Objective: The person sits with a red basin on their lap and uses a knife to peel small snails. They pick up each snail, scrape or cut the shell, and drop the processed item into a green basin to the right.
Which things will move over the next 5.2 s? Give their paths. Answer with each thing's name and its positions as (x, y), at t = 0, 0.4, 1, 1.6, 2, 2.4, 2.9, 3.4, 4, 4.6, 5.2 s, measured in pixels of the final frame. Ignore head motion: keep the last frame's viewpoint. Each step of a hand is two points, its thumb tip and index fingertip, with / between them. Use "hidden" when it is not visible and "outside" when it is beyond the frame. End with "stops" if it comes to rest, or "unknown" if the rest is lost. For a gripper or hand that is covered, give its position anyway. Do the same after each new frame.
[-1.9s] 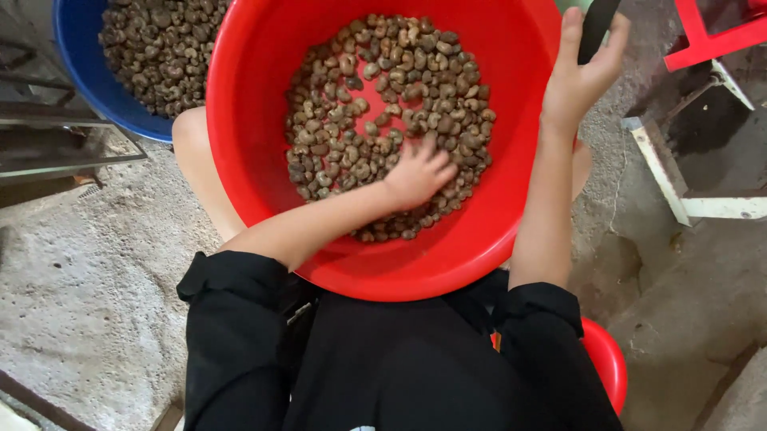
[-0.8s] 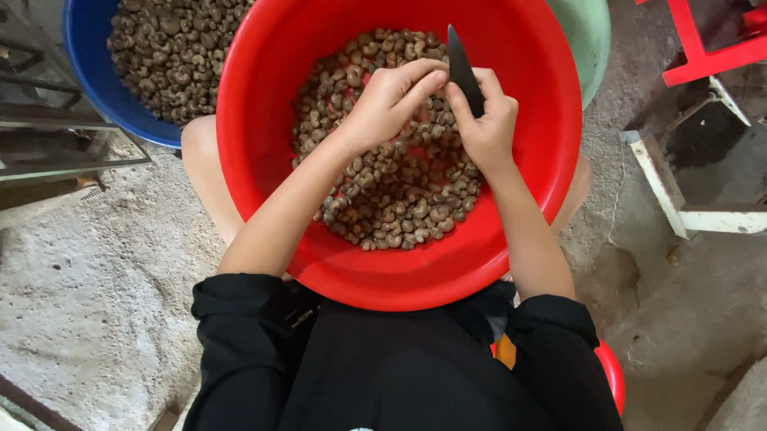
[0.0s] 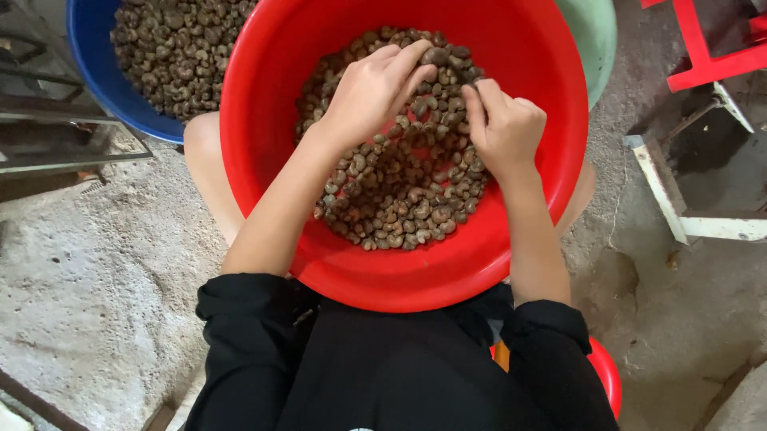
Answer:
black knife: (467, 79) (478, 63) (498, 63) (476, 63) (480, 80) (475, 71) (489, 62) (470, 88) (592, 57) (521, 55) (460, 70)
small brown snail: (434, 56) (448, 73) (465, 91) (444, 68) (454, 78) (453, 103) (466, 89) (448, 83) hidden hidden hidden
left hand: (429, 72)/(427, 45) (442, 89)/(445, 61) (457, 100)/(464, 114) (440, 81)/(441, 68) (450, 94)/(444, 79) (453, 111)/(426, 108) (458, 100)/(471, 73) (447, 94)/(441, 78) (403, 94)/(393, 83) (355, 128)/(367, 117) (436, 99)/(413, 111)
right hand: (468, 88)/(476, 102) (476, 79)/(474, 98) (473, 87)/(462, 84) (487, 85)/(486, 102) (484, 92)/(489, 106) (460, 92)/(463, 102) (476, 90)/(460, 85) (473, 94)/(482, 107) (565, 54)/(584, 52) (503, 56)/(522, 50) (442, 93)/(438, 88)

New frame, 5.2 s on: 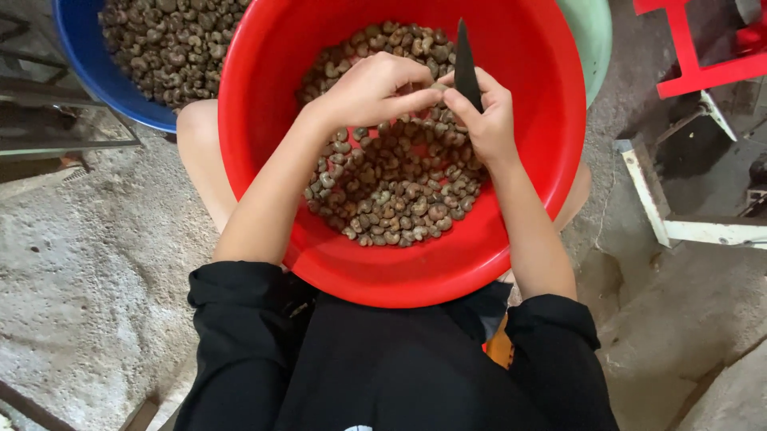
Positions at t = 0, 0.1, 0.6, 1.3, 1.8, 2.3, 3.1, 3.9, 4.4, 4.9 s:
black knife: (465, 68) (467, 70) (480, 58) (511, 48) (467, 64) (459, 70) (464, 86) (467, 75) (488, 57) (487, 61)
small brown snail: (439, 90) (444, 81) (460, 80) hidden hidden hidden hidden hidden hidden hidden
small pale snail: hidden hidden hidden hidden (447, 66) (430, 53) (440, 60) (446, 91) (455, 77) (457, 78)
left hand: (440, 96)/(416, 108) (443, 79)/(424, 100) (454, 79)/(457, 80) (385, 113)/(395, 106) (452, 84)/(458, 89) (434, 69)/(414, 75) (438, 80)/(414, 95) (439, 106)/(431, 98) (449, 93)/(452, 71) (452, 76)/(462, 101)
right hand: (446, 91)/(442, 86) (445, 93)/(448, 86) (460, 78)/(464, 85) (489, 60)/(494, 77) (445, 83)/(452, 59) (468, 81)/(470, 85) (470, 94)/(478, 100) (446, 91)/(461, 99) (464, 78)/(461, 76) (469, 83)/(467, 72)

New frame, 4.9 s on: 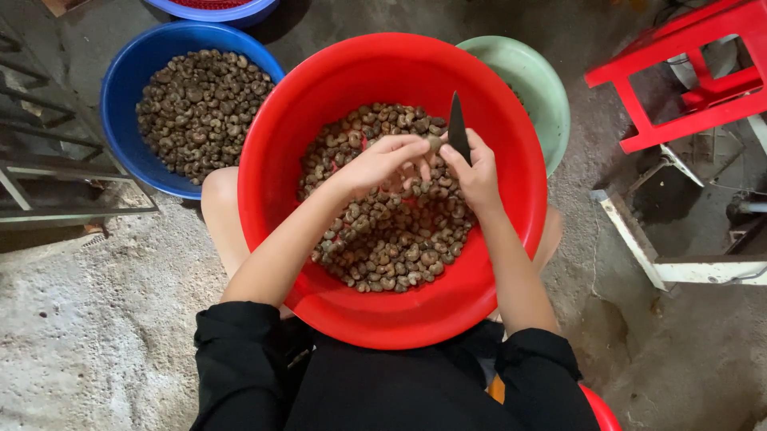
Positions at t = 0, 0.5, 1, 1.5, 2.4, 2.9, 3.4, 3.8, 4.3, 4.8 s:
black knife: (457, 129) (444, 131) (450, 147) (446, 134) (501, 119) (573, 116) (532, 112) (442, 139) (441, 128) (442, 127)
left hand: (428, 141)/(438, 159) (421, 142)/(420, 156) (429, 155)/(431, 146) (418, 144)/(418, 156) (437, 160)/(432, 154) (464, 185)/(452, 158) (453, 225)/(447, 221) (425, 168)/(418, 154) (420, 162)/(422, 131) (424, 165)/(422, 151)
right hand: (444, 146)/(442, 138) (446, 148)/(456, 164) (428, 151)/(437, 157) (448, 146)/(459, 160) (483, 127)/(476, 132) (559, 119)/(570, 112) (518, 119)/(522, 128) (426, 152)/(429, 145) (431, 150)/(429, 146) (435, 144)/(427, 154)

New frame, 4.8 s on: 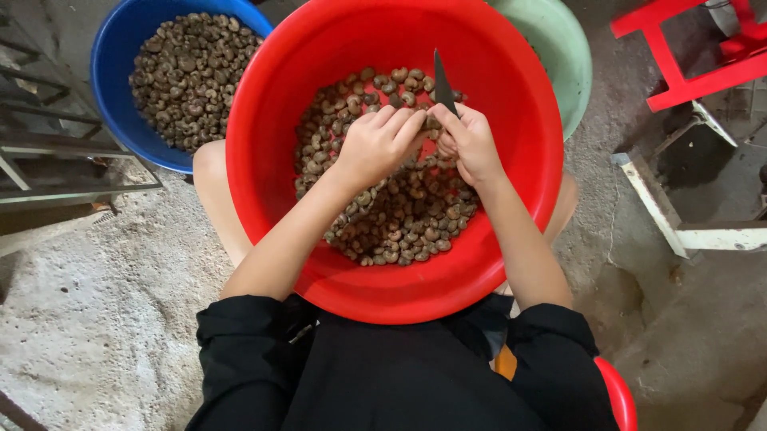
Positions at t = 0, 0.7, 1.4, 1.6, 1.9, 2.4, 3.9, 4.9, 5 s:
black knife: (443, 86) (423, 103) (432, 107) (457, 89) (450, 84) (457, 92) (455, 98) (444, 96) (442, 112)
small brown snail: (430, 121) (398, 88) (402, 91) (414, 97) (432, 114) (429, 107) (425, 111) (426, 124) (423, 114)
left hand: (424, 130)/(421, 114) (397, 98)/(390, 75) (397, 98)/(402, 89) (413, 106)/(411, 84) (423, 124)/(431, 108) (423, 118)/(427, 107) (424, 117)/(423, 130) (427, 132)/(420, 153) (422, 127)/(419, 141)
right hand: (436, 107)/(428, 118) (438, 117)/(441, 123) (444, 120)/(447, 120) (457, 102)/(452, 113) (440, 106)/(443, 124) (439, 110)/(448, 103) (437, 116)/(441, 115) (454, 111)/(457, 121) (448, 123)/(452, 130)

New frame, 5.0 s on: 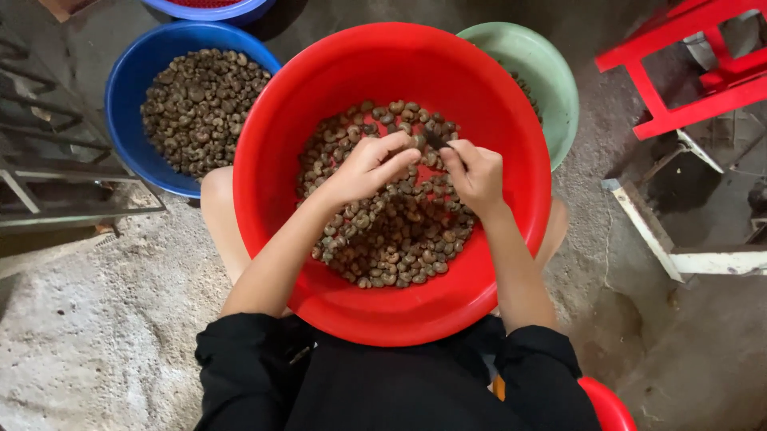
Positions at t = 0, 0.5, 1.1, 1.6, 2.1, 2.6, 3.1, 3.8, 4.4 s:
black knife: (435, 140) (450, 135) (527, 101) (431, 131) (427, 129) (451, 117) (439, 124) (442, 123) (445, 123)
small brown snail: (417, 142) (426, 155) hidden hidden hidden hidden hidden hidden hidden
small brown snail: hidden hidden hidden (412, 138) (413, 139) (428, 141) (415, 122) (420, 144) (421, 133)
left hand: (416, 153)/(414, 167) (426, 165)/(417, 163) (429, 227)/(429, 221) (403, 139)/(418, 129) (408, 137)/(421, 128) (424, 146)/(433, 148) (410, 133)/(421, 136) (415, 154)/(412, 139) (419, 144)/(418, 122)
right hand: (441, 150)/(445, 157) (433, 151)/(436, 153) (507, 107)/(527, 102) (426, 140)/(431, 131) (415, 144)/(415, 134) (429, 133)/(429, 128) (442, 136)/(446, 146) (431, 136)/(436, 149) (431, 134)/(430, 144)

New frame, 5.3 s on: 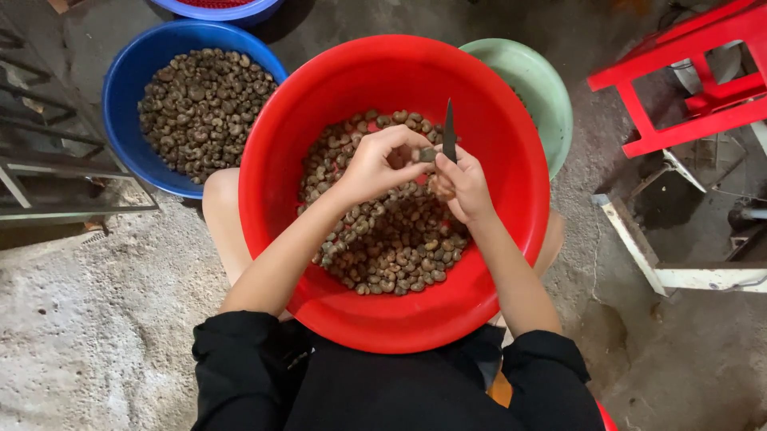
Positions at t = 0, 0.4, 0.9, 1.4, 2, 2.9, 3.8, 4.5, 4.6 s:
black knife: (449, 133) (454, 141) (458, 142) (444, 137) (589, 118) (483, 117) (453, 133) (447, 148) (449, 146)
small brown snail: (427, 154) (425, 147) (430, 159) (430, 154) (565, 117) hidden hidden hidden hidden
small dark snail: hidden hidden hidden hidden hidden hidden (419, 137) (432, 156) (431, 158)
left hand: (428, 161)/(431, 143) (425, 156)/(424, 147) (434, 171)/(418, 165) (428, 165)/(418, 158) (417, 174)/(416, 162) (454, 136)/(450, 123) (415, 142)/(419, 126) (428, 163)/(437, 146) (428, 164)/(440, 149)
right hand: (438, 155)/(436, 157) (459, 153)/(451, 167) (459, 150)/(462, 164) (428, 153)/(433, 152) (556, 117)/(581, 116) (483, 130)/(483, 137) (456, 153)/(466, 158) (433, 159)/(440, 159) (433, 157)/(437, 159)

